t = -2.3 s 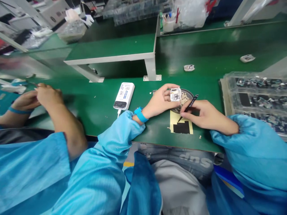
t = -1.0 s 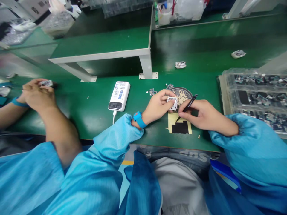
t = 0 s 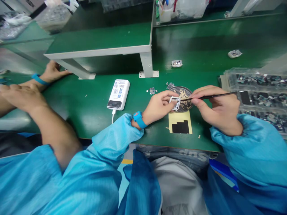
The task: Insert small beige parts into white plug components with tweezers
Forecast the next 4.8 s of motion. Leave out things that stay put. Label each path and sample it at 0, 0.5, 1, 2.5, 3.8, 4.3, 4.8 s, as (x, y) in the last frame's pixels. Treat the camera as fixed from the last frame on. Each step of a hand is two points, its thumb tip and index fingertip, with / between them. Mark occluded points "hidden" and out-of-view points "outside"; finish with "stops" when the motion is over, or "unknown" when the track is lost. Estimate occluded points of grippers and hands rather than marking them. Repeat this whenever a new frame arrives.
black tweezers: (208, 97) (208, 97) (214, 97) (217, 93) (205, 87) (214, 88) (235, 90)
white plug component: (175, 103) (175, 103) (176, 102) (174, 95) (167, 93) stops
left hand: (178, 102)/(179, 97) (179, 102)/(179, 97) (179, 96)/(181, 93) (174, 89)/(173, 88) (172, 89)/(165, 83) (171, 91)/(167, 83) (176, 98)/(168, 82)
right hand: (191, 102)/(193, 99) (190, 103)/(190, 99) (195, 102)/(196, 99) (201, 95)/(202, 93) (203, 82)/(196, 86) (217, 76)/(203, 85) (244, 74)/(215, 95)

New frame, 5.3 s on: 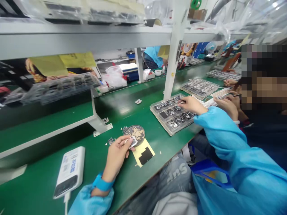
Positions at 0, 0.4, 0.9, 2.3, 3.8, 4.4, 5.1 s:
black tweezers: (184, 102) (183, 102) (135, 121) (138, 128) (136, 128) (138, 127) (136, 133)
white plug component: (132, 142) (122, 147) (97, 153) (108, 138) (112, 137) (112, 140) (114, 139)
small metal insert: hidden hidden (126, 130) (129, 135) (129, 135) (130, 137) hidden
left hand: (134, 138)/(132, 137) (126, 136)/(132, 136) (124, 134)/(126, 135) (130, 139)/(127, 130) (132, 138)/(131, 133) (130, 140)/(131, 134) (129, 140)/(131, 132)
right hand: (179, 104)/(179, 103) (181, 108)/(182, 105) (129, 128)/(129, 124) (130, 137)/(133, 132) (127, 137)/(133, 136) (132, 132)/(132, 132) (133, 136)/(132, 136)

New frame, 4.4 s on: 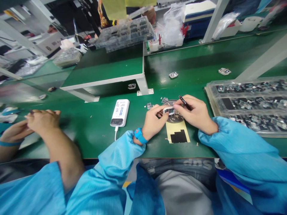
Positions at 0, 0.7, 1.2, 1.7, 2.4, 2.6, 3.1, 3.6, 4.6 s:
black tweezers: (185, 103) (179, 109) (179, 107) (186, 107) (180, 116) (180, 117) (191, 108) stops
white plug component: (169, 110) (171, 111) (168, 79) (155, 85) stops
white plug component: (131, 86) (131, 86) (131, 86) (144, 96) (166, 113) stops
left hand: (169, 112)/(171, 107) (168, 112)/(172, 105) (163, 86)/(161, 76) (133, 85)/(127, 86) (174, 119)/(170, 105) (174, 122)/(170, 109) (175, 121)/(170, 108) (172, 115)/(171, 111) (173, 113)/(170, 111)
right hand: (175, 106)/(175, 106) (174, 111)/(173, 110) (176, 109)/(178, 111) (180, 107)/(181, 113) (175, 121)/(177, 121) (175, 121)/(177, 122) (183, 111)/(184, 111) (183, 111)/(182, 110) (182, 113)/(180, 111)

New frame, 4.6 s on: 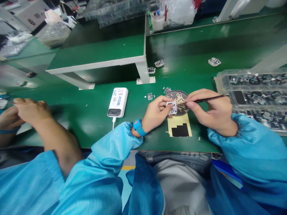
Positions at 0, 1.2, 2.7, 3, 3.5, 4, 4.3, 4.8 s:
black tweezers: (202, 100) (215, 87) (186, 105) (188, 100) (190, 99) (186, 99) (188, 96) (191, 92)
white plug component: (172, 107) (174, 102) (169, 103) (172, 103) stops
small metal insert: hidden hidden (170, 108) (174, 106) (171, 101) stops
left hand: (177, 106)/(173, 102) (173, 105)/(173, 97) (168, 96)/(172, 96) (170, 100)/(174, 96) (174, 105)/(174, 93) (176, 105)/(175, 96) (176, 104)/(177, 99) (172, 103)/(176, 98)
right hand: (187, 105)/(186, 103) (219, 82)/(210, 87) (172, 110)/(178, 115) (174, 105)/(182, 113) (174, 103)/(182, 106) (171, 104)/(174, 103) (171, 102)/(180, 102) (177, 95)/(177, 94)

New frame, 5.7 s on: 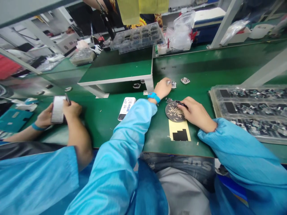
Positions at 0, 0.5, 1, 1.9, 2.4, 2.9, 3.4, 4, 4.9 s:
black tweezers: (183, 105) (192, 101) (183, 112) (188, 111) (193, 106) (191, 107) (193, 107) (191, 104) (252, 85)
white plug component: (172, 84) (140, 86) stops
white plug component: (143, 81) (143, 81) (138, 83) (172, 113) (171, 116) (171, 116) (171, 115) (169, 110) (167, 110)
left hand: (170, 85)/(171, 82) (141, 85)/(139, 88) (142, 86)/(139, 84) (174, 109)/(176, 109) (173, 116)/(178, 112) (173, 116)/(177, 111) (172, 114)/(177, 110) (170, 108)/(174, 103) (170, 102)/(172, 105)
right hand: (180, 106)/(178, 106) (185, 103)/(185, 110) (175, 118)/(176, 119) (180, 120)/(182, 118) (181, 112)/(182, 110) (180, 112)/(179, 110) (181, 113)/(181, 111) (181, 108)/(184, 107) (238, 90)/(245, 83)

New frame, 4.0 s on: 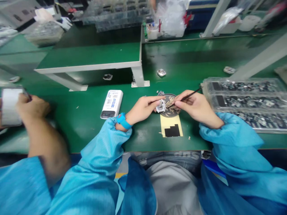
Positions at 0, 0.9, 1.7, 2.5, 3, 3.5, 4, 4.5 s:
black tweezers: (185, 98) (241, 78) (176, 99) (178, 96) stops
white plug component: (161, 106) (159, 105) (161, 103) (165, 100) stops
left hand: (161, 103)/(166, 97) (162, 97)/(163, 100) (161, 98)/(163, 97) (167, 108)/(168, 95) (166, 107)/(168, 95) (168, 107)/(166, 95) stops
right hand: (174, 103)/(177, 102) (228, 83)/(234, 76) (168, 106)/(172, 105) (169, 102)/(170, 106) (168, 101)/(169, 105) (166, 104)/(169, 97) stops

